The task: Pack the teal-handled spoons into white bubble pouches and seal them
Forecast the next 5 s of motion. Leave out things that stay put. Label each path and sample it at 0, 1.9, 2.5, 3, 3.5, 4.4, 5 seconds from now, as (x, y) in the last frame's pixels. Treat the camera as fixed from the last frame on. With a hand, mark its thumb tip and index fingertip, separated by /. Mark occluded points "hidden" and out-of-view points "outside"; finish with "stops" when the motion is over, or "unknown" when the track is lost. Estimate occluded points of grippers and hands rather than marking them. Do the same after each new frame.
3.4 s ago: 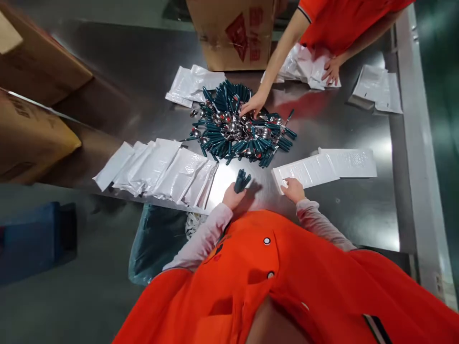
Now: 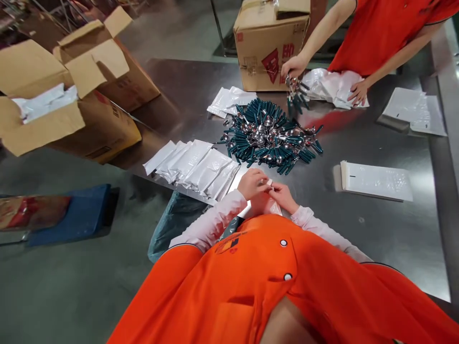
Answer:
white bubble pouch: (264, 203) (268, 198) (264, 200) (249, 184) (226, 181) (201, 176) (201, 179)
left hand: (269, 182)/(267, 181) (254, 184)/(257, 186) (260, 189)/(260, 185) (254, 186)/(247, 178) (225, 181)/(221, 178) (187, 179)/(185, 177) (209, 209)/(211, 208)
right hand: (266, 190)/(267, 193) (280, 184)/(277, 181) (273, 181)/(270, 180) (284, 206)/(283, 206) (279, 210)/(279, 209) (260, 199)/(262, 200) (256, 144)/(254, 140)

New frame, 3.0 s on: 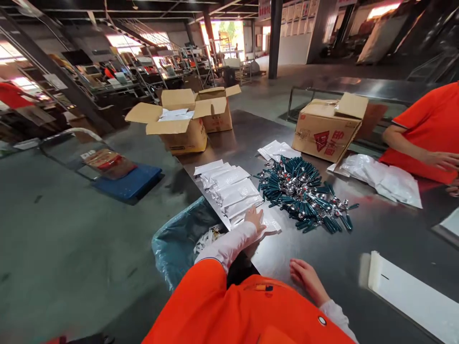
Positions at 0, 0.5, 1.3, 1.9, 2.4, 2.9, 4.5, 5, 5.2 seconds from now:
white bubble pouch: (265, 222) (247, 209) (229, 194) stops
left hand: (270, 226)/(266, 216) (246, 209)/(244, 204) (219, 192)/(218, 189) (221, 225)/(223, 226) (222, 221)/(225, 224) (225, 221)/(227, 224) (273, 240)/(278, 229) (268, 242)/(274, 230) (267, 241)/(272, 230)
right hand: (292, 262)/(291, 262) (284, 264)/(285, 264) (270, 241)/(271, 244) (286, 190)/(285, 186) (273, 183)/(275, 181) unknown

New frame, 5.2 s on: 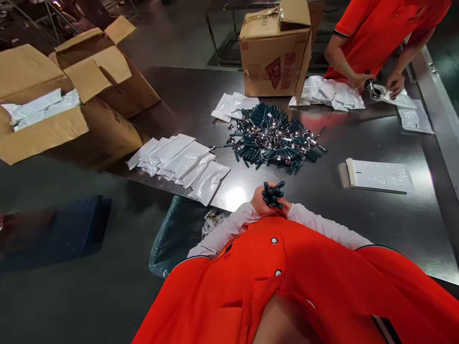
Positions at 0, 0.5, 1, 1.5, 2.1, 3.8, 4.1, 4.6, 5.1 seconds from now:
bunch of teal-handled spoons: (273, 194) (271, 194) (308, 186) (299, 180) (298, 189) (293, 180) (292, 176) (289, 166) (287, 187)
white bubble pouch: (380, 175) (380, 175) (380, 175) (392, 169) (331, 179) (335, 188) (322, 197) (312, 203) (303, 205)
left hand: (278, 203)/(277, 190) (277, 198)/(276, 187) (298, 196)/(294, 185) (297, 191)/(297, 185) (293, 196)/(291, 190) (291, 172)/(287, 174) (290, 169)/(294, 161) (293, 144)/(288, 137) (286, 187)/(292, 179)

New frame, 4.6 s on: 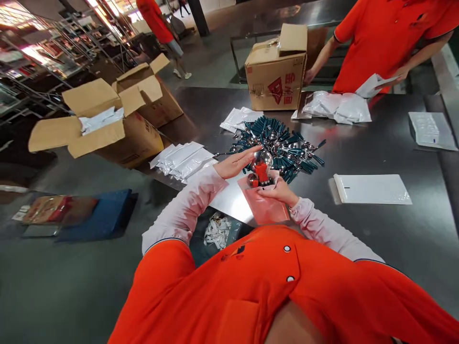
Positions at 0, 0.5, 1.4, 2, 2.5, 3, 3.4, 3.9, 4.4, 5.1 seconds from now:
bunch of teal-handled spoons: (260, 172) (267, 193) hidden hidden hidden hidden hidden hidden hidden hidden
white bubble pouch: (267, 204) (271, 209) (271, 209) (268, 206) (277, 203) (278, 206) (278, 207) (233, 182) (227, 181) (228, 182)
left hand: (255, 152)/(262, 147) (265, 192)/(272, 185) (277, 191)/(276, 190) (240, 181)/(238, 180) (266, 195)/(265, 197) (266, 187)/(267, 189) (276, 195)/(276, 195) (237, 176)/(235, 174) (215, 186)/(211, 188) (256, 173)/(258, 175)
right hand: (257, 192)/(257, 177) (265, 205)/(264, 191) (274, 194)/(272, 193) (277, 195)/(275, 201) (286, 198)/(284, 198) (292, 189)/(288, 190) (282, 191)/(280, 190) (281, 197)/(281, 198) (285, 186)/(283, 187) (277, 155)/(282, 154)

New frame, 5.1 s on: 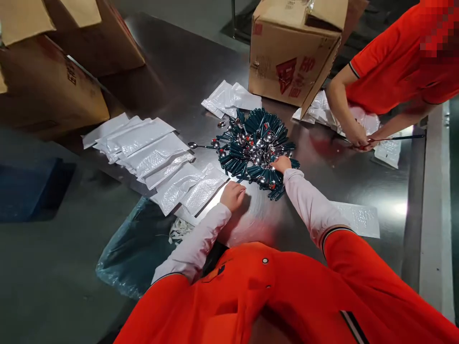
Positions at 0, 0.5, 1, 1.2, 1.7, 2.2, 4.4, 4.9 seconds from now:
bunch of teal-handled spoons: hidden hidden (278, 162) (281, 163) (279, 166) (278, 168) (293, 240) (284, 240)
left hand: (244, 190)/(246, 191) (274, 191)/(277, 182) (266, 163)/(271, 165) (270, 166)/(273, 170) (269, 169)/(272, 173) (270, 170)/(270, 173) unknown
right hand: (270, 164)/(275, 163) (281, 177)/(284, 178) (276, 225)/(276, 223) (275, 228)/(274, 225) (278, 229)/(276, 225) (279, 230)/(276, 225) (272, 266)/(309, 216) (273, 272)/(278, 233)

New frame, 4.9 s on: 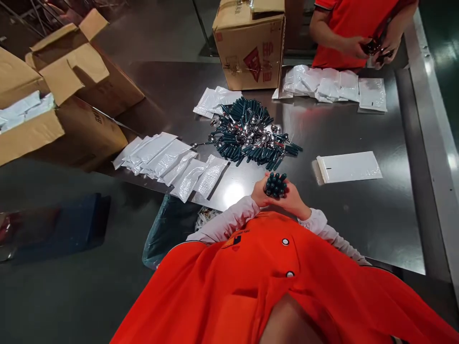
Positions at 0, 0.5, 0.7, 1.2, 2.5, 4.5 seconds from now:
bunch of teal-handled spoons: (276, 185) (274, 187) (274, 187) (274, 186) (257, 185) (242, 184)
small bunch of teal-handled spoons: hidden hidden hidden hidden (300, 188) (265, 141)
left hand: (277, 194)/(279, 181) (277, 195)/(276, 181) (277, 195)/(277, 182) (278, 197)/(277, 181) (266, 187)/(263, 187) (249, 184)/(246, 185)
right hand: (264, 200)/(265, 175) (262, 200)/(263, 177) (263, 200)/(265, 177) (262, 200)/(264, 177) (299, 184)/(297, 185) (263, 145)/(260, 142)

